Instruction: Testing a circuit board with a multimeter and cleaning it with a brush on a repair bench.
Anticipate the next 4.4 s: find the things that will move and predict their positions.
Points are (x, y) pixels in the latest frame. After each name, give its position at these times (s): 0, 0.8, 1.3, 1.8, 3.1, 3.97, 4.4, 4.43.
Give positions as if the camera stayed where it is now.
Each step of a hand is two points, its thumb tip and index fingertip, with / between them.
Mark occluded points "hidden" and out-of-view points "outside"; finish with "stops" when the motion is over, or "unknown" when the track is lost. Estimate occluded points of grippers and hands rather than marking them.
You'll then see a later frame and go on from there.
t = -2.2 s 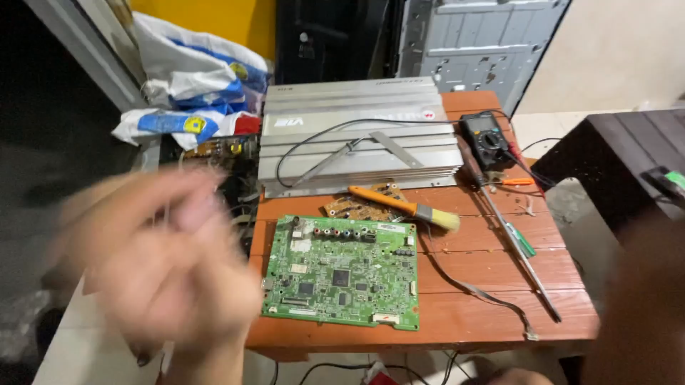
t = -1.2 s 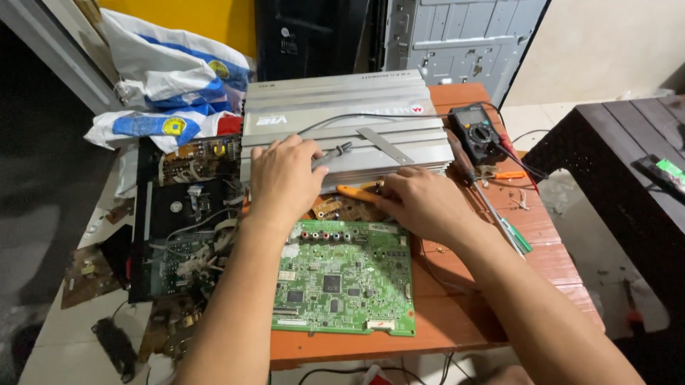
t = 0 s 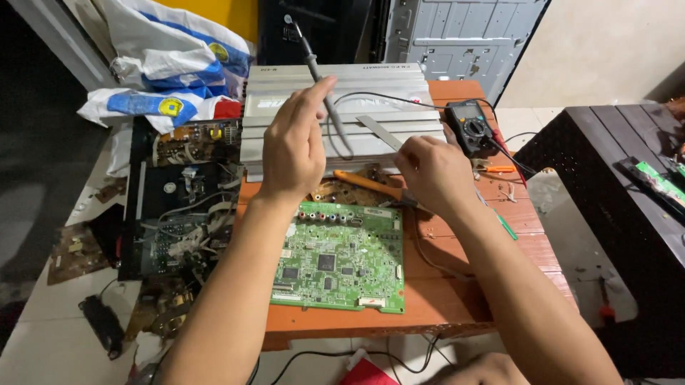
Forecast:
black digital multimeter: (471, 125) (471, 125) (471, 125) (471, 125) (428, 80) (400, 85) (378, 57) (375, 57)
grey test probe with black lead: (318, 80) (312, 136) (350, 149) (358, 142) (311, 140) (325, 115) hidden hidden
left hand: (312, 107)/(335, 78) (325, 119)/(318, 105) (331, 128)/(322, 116) (335, 128)/(327, 117) (356, 113)/(350, 106) (357, 107)/(354, 98) (334, 70)/(337, 81) (334, 68)/(337, 79)
right hand: (395, 159)/(405, 159) (390, 178)/(399, 172) (561, 160)/(553, 146) (543, 191)/(547, 198) (442, 76)/(441, 111) (420, 99)/(417, 104) (384, 69)/(393, 74) (381, 66)/(391, 71)

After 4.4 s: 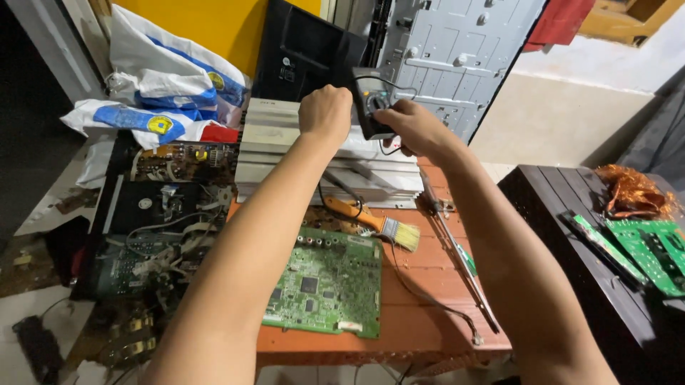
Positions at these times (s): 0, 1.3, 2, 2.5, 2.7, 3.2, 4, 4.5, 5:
black digital multimeter: (376, 104) (361, 122) stops
grey test probe with black lead: hidden hidden hidden hidden (588, 32) (494, 245) (409, 224) (423, 302) (404, 210)
red test lead wire: (490, 205) (490, 205) (460, 201) (466, 207) (478, 201) (526, 216) (598, 318) outside (421, 179)
left hand: (337, 108)/(338, 117) (318, 159)/(323, 152) outside outside (598, 49)/(621, 54) (524, 255)/(519, 259) (442, 217)/(434, 240) (455, 304)/(459, 272) (416, 207)/(413, 216)
right hand: (380, 111)/(386, 117) (454, 160)/(446, 154) (494, 208)/(484, 205) (495, 216)/(491, 214) (508, 207)/(504, 202) (526, 222)/(531, 206) (565, 302)/(552, 306) (561, 261)/(575, 235) (437, 170)/(406, 161)

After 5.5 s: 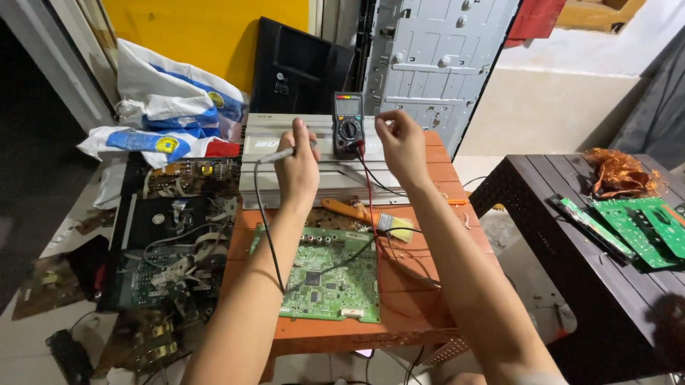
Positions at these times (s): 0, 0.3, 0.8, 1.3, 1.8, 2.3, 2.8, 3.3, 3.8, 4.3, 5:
grey test probe with black lead: (278, 156) (296, 174) (299, 173) (300, 173) (305, 171) (301, 166) (306, 166) (308, 169) (306, 166) (296, 166) (293, 168)
red test lead wire: (371, 203) (371, 203) (371, 203) (371, 203) (371, 203) (368, 162) (366, 161) (366, 158) (361, 159) (351, 166) (346, 165)
left hand: (299, 120)/(315, 143) (315, 136)/(322, 152) (314, 138)/(321, 156) (318, 139)/(323, 156) (341, 147)/(342, 140) (341, 151)/(342, 145) (348, 154)/(346, 148) (353, 151)/(357, 149) (349, 153)/(350, 148) (335, 148)/(339, 147) (333, 147)/(338, 150)
right hand: (377, 124)/(377, 118) (348, 110)/(375, 99) (342, 112)/(352, 105) (345, 114)/(354, 108) (389, 130)/(381, 113) (357, 157)/(355, 152) (355, 157)/(353, 152) (358, 153)/(353, 153) (357, 155)/(357, 151) (355, 110)/(383, 99) (341, 114)/(360, 94)

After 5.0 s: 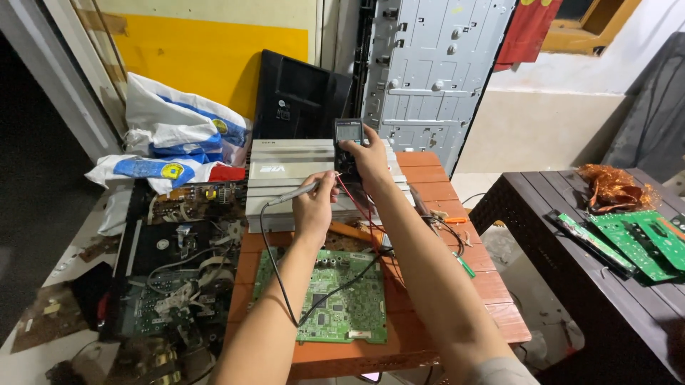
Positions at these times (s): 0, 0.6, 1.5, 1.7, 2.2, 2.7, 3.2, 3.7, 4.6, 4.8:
right hand: (340, 141)/(358, 122) (338, 140)/(363, 123) (338, 140)/(362, 125) (341, 140)/(364, 125) (350, 141)/(363, 125) (352, 149)/(361, 126) (363, 130)/(366, 131) (349, 155)/(357, 151) (350, 170)/(351, 163) (346, 184)/(343, 175)

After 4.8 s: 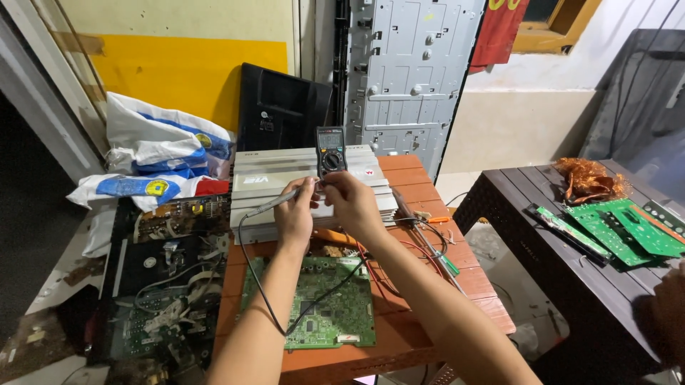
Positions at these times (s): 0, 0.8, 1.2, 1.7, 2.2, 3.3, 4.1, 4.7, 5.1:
grey test probe with black lead: (277, 201) (287, 198) (250, 224) (261, 298) (236, 310) (229, 313) (226, 312) (265, 284) (261, 170)
red test lead wire: (324, 189) (346, 189) (322, 215) (320, 254) (305, 276) (293, 288) (299, 275) (355, 212) (370, 195)
left hand: (312, 177)/(318, 179) (321, 176)/(324, 179) (290, 211)/(281, 206) (289, 282)/(286, 271) (264, 289)/(250, 279) (258, 295)/(254, 293) (257, 296)/(251, 292) (297, 259)/(288, 252) (265, 158)/(256, 170)
right hand: (325, 190)/(322, 181) (347, 181)/(345, 187) (322, 220)/(319, 211) (321, 249)/(321, 246) (309, 271)/(311, 268) (295, 283)/(297, 280) (297, 284)/(299, 281) (357, 200)/(352, 195) (366, 197)/(362, 178)

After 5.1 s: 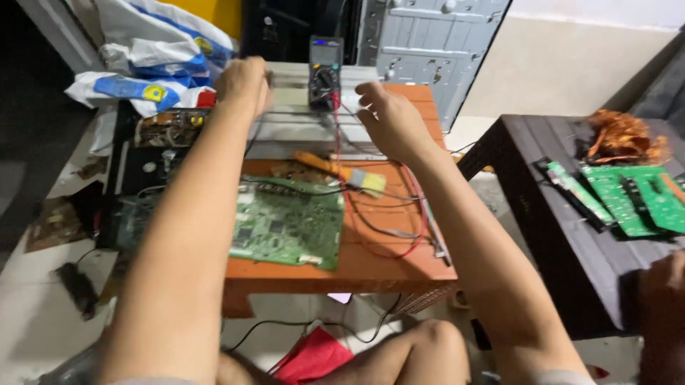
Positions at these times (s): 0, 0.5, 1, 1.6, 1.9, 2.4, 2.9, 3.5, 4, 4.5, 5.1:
green circuit board: (280, 224) (280, 224) (281, 231) (181, 208) (185, 210) (223, 206) (184, 176) (146, 156) (231, 159) (229, 174) (232, 172)
orange-handled paintbrush: (340, 172) (340, 172) (340, 172) (340, 172) (339, 177) (379, 172) (290, 118) (157, 107) (197, 112) (184, 115) (196, 110)
grey test probe with black lead: (257, 77) (293, 148) (303, 154) (317, 192) stops
red test lead wire: (362, 110) (323, 160) stops
left hand: (262, 64)/(254, 79) (225, 218)/(212, 213) (229, 231)/(213, 231) (79, 200)/(88, 204) (92, 216)/(114, 217) (135, 210)/(160, 209) (61, 172)/(123, 149) (64, 172)/(107, 155) (181, 159)/(186, 157) (188, 172)/(178, 161) (165, 168)/(175, 168)
right hand: (363, 115)/(361, 93) (336, 208)/(331, 194) (355, 164)/(356, 160) (381, 167)/(373, 161) (360, 188)/(368, 172) (404, 170)/(406, 162) (275, 138)/(277, 112) (142, 113)/(139, 105) (191, 113)/(192, 100) (181, 132)/(202, 139) (187, 116)/(200, 116)

